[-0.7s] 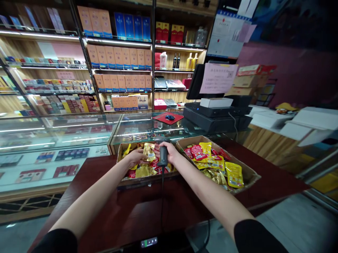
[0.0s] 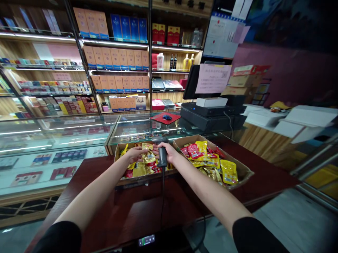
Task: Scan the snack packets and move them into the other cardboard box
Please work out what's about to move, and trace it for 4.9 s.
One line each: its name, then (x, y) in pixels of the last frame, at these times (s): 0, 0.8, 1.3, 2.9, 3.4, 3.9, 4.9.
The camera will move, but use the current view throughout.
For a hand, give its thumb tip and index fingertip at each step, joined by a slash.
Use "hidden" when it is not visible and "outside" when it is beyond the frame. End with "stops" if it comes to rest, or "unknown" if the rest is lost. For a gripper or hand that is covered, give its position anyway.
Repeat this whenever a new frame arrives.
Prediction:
black handheld barcode scanner: (162, 155) (165, 159) (159, 171) (189, 144) (202, 143) (162, 154) (162, 154)
crinkled gold snack packet: (149, 150) (149, 146) (148, 146) (176, 140) (183, 146) stops
left hand: (150, 150)/(147, 150) (151, 146)/(147, 145) (150, 143)/(147, 143) (176, 140)/(175, 140) (183, 142)/(180, 141) (149, 149)/(147, 147) (141, 157)/(140, 156)
right hand: (158, 146)/(155, 145) (158, 157)/(159, 156) (150, 169)/(153, 169) (185, 137)/(183, 137) (198, 136)/(197, 135) (157, 147)/(156, 147) unknown

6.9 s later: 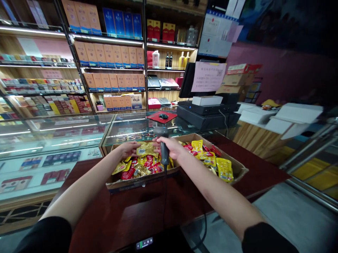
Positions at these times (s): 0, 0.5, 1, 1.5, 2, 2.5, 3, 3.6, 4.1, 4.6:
black handheld barcode scanner: (163, 145) (152, 163) (150, 166) (149, 165) (150, 165) (164, 151) (183, 147) (219, 145) (176, 148) (177, 147)
flat gold snack packet: (147, 149) (149, 140) (148, 139) (149, 139) (149, 140) (146, 143) (167, 142) (197, 149) stops
left hand: (142, 145)/(138, 145) (143, 138)/(139, 138) (143, 137)/(139, 138) (142, 137)/(140, 137) (142, 138)/(141, 137) (139, 141)/(136, 141) (158, 139)/(160, 139) (178, 134)/(177, 135) (160, 144)/(160, 144) (160, 148)/(156, 146)
right hand: (157, 140)/(157, 138) (141, 159)/(145, 158) (140, 161)/(144, 161) (140, 160)/(144, 161) (139, 159)/(143, 161) (159, 141)/(159, 142) (178, 139)/(178, 138) (216, 138)/(215, 137) (171, 140)/(173, 141) (172, 141)/(172, 141)

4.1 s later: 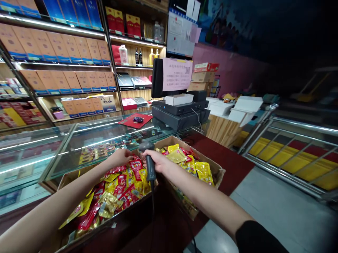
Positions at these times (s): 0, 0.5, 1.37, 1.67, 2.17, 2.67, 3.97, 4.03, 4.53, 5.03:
black handheld barcode scanner: (149, 164) (151, 162) (120, 188) (119, 205) (111, 234) (109, 235) (144, 176) (148, 174) (185, 151) (165, 155)
red snack packet: (137, 167) (135, 170) (105, 189) (104, 180) (106, 174) (107, 173) (120, 176) (125, 172) (168, 148) hidden
left hand: (133, 159)/(132, 159) (132, 165)/(127, 163) (105, 187)/(102, 184) (107, 181)/(105, 177) (107, 174)/(105, 170) (108, 174)/(106, 170) (119, 175)/(118, 172) (123, 172)/(123, 169) (160, 145)/(161, 145) (138, 150)/(139, 150)
right hand: (144, 155)/(146, 156) (144, 155)/(144, 156) (111, 184)/(112, 184) (104, 204)/(107, 200) (90, 234)/(103, 225) (89, 235)/(99, 229) (138, 163)/(132, 165) (143, 162)/(138, 162) (182, 141)/(178, 140) (162, 145)/(158, 145)

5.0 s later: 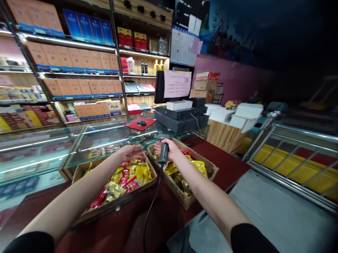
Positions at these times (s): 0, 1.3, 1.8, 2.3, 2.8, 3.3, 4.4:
black handheld barcode scanner: (164, 151) (112, 180) (128, 173) (135, 173) (138, 171) (135, 171) (123, 212)
yellow snack packet: hidden hidden (109, 170) (114, 171) (119, 172) (116, 170) (116, 165)
left hand: (141, 147)/(142, 147) (99, 187)/(101, 185) (107, 164)/(108, 160) (122, 168)/(120, 172) (118, 172)/(118, 169) (120, 172)/(119, 169) (121, 168)/(118, 161)
right hand: (161, 143)/(158, 142) (107, 172)/(106, 171) (125, 164)/(122, 165) (129, 165)/(126, 165) (133, 162)/(131, 162) (129, 162)/(127, 162) (110, 210)/(113, 214)

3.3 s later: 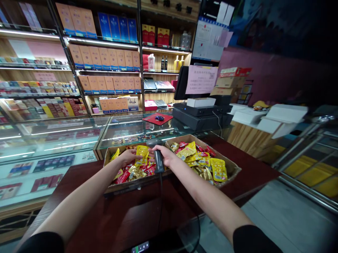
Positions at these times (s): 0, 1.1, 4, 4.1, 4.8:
black handheld barcode scanner: (158, 158) (150, 188) (132, 165) (134, 164) (157, 156)
yellow snack packet: (142, 155) (142, 150) (183, 145) stops
yellow snack packet: hidden hidden hidden (124, 161) (142, 160)
left hand: (145, 158)/(143, 155) (146, 154)/(142, 148) unknown
right hand: (153, 150)/(152, 149) (140, 184)/(142, 188) (128, 156)/(128, 157) (130, 156)/(130, 157) (150, 150)/(147, 147)

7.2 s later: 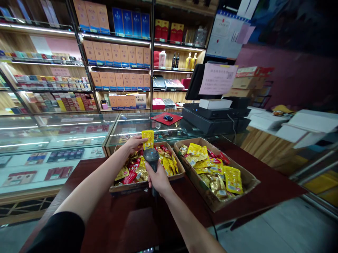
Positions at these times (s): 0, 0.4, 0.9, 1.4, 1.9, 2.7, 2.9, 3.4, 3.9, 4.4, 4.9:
black handheld barcode scanner: (153, 167) (153, 168) (168, 156) (216, 142) (206, 143) (152, 160) (152, 160) (160, 161) (154, 162) (157, 161) (158, 161)
yellow snack packet: (148, 140) (148, 140) (153, 151) (198, 138) (193, 150) stops
yellow snack packet: hidden hidden hidden hidden hidden hidden hidden (139, 152) (135, 154) (143, 150) (145, 149)
left hand: (150, 139)/(148, 137) (150, 139)/(149, 138) (154, 151)/(153, 149) (195, 140)/(197, 139) (182, 141)/(183, 141) (144, 162)/(147, 156) (144, 163)/(146, 159) (142, 153)/(140, 152) (134, 146)/(139, 144) (138, 146)/(143, 148) (145, 150)/(145, 147)
right hand: (146, 163)/(149, 165) (146, 164)/(148, 165) (165, 143)/(163, 148) (215, 130)/(212, 135) (205, 132)/(201, 137) (151, 150)/(149, 155) (152, 150)/(150, 154) (158, 151)/(156, 154) (153, 152)/(150, 156) (155, 151)/(151, 154) (154, 151)/(154, 151)

